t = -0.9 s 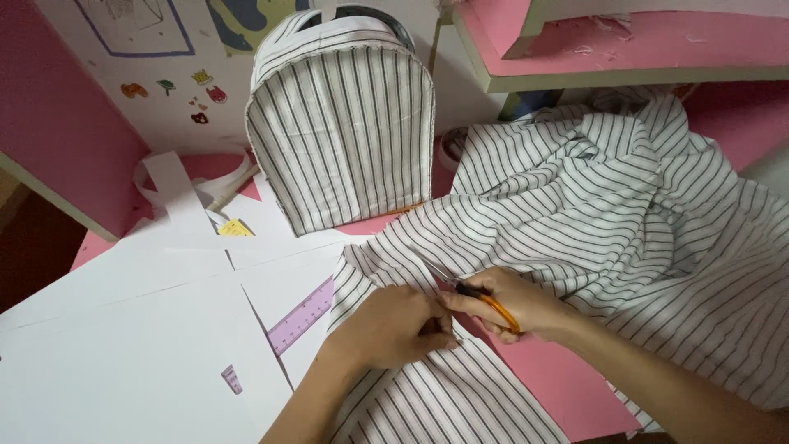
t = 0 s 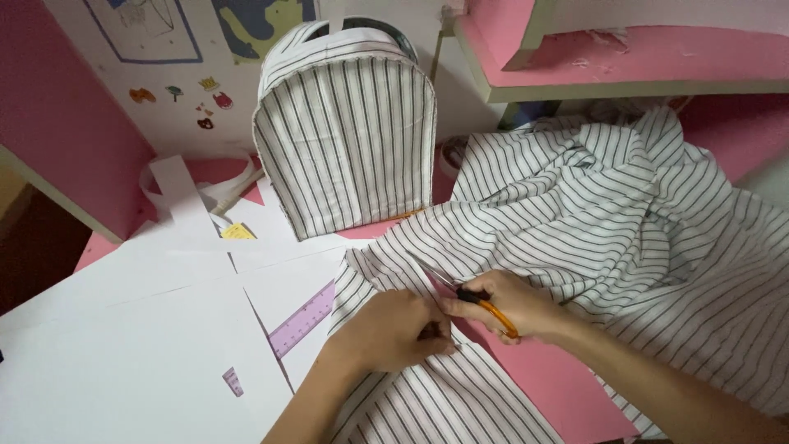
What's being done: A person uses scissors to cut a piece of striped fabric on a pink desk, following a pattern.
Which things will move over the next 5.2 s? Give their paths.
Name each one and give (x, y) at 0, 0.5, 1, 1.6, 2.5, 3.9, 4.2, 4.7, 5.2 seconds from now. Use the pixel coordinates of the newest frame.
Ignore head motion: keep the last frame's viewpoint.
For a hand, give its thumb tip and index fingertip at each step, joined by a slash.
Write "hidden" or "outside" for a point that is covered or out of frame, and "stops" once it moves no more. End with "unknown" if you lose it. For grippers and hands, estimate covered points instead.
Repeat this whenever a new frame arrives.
orange-handled scissors: (462, 292) (452, 283) (448, 282) (448, 284) (455, 292) (473, 306) (472, 307) stops
small striped fabric piece: (432, 380) (425, 380) (424, 377) (425, 380) (423, 369) (429, 359) (432, 358) (426, 358) (425, 356)
left hand: (453, 351)/(439, 353) (452, 356)/(446, 354) (457, 356)/(448, 354) (458, 357)/(450, 357) (425, 283)/(430, 282) (421, 250)/(423, 267) stops
right hand: (442, 308)/(473, 324) (431, 296)/(468, 312) (429, 295)/(449, 312) (445, 295)/(469, 309) (439, 302)/(448, 310) (449, 321)/(471, 325) (446, 318)/(460, 324) (439, 318)/(458, 325) (438, 322)/(457, 329)

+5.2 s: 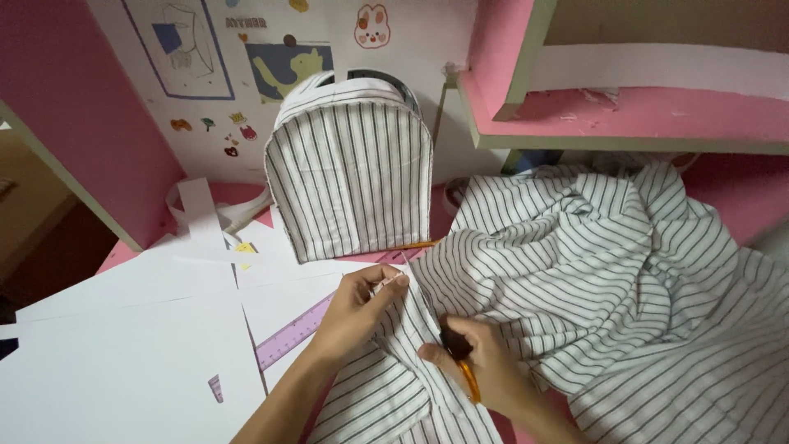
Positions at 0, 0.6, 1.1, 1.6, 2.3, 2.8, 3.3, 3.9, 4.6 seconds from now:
orange-handled scissors: (449, 340) (462, 312) (592, 270) (697, 385) (627, 206) (652, 231) (530, 305) (647, 238) (698, 253)
small striped fabric piece: (401, 382) (407, 377) (400, 385) (405, 389) (408, 312) (411, 323) (413, 347) (412, 337) (406, 359)
large crumpled striped fabric: (623, 277) (623, 277) (663, 296) (679, 306) (635, 243) (637, 258) (666, 261) (642, 230) (648, 229)
right hand: (419, 351)/(439, 360) (439, 324)/(466, 291) (581, 278)/(591, 268) (680, 400)/(704, 339) (620, 211)/(643, 199) (634, 248)/(656, 216) (541, 325)/(535, 260) (635, 253)/(661, 214) (678, 275)/(691, 256)

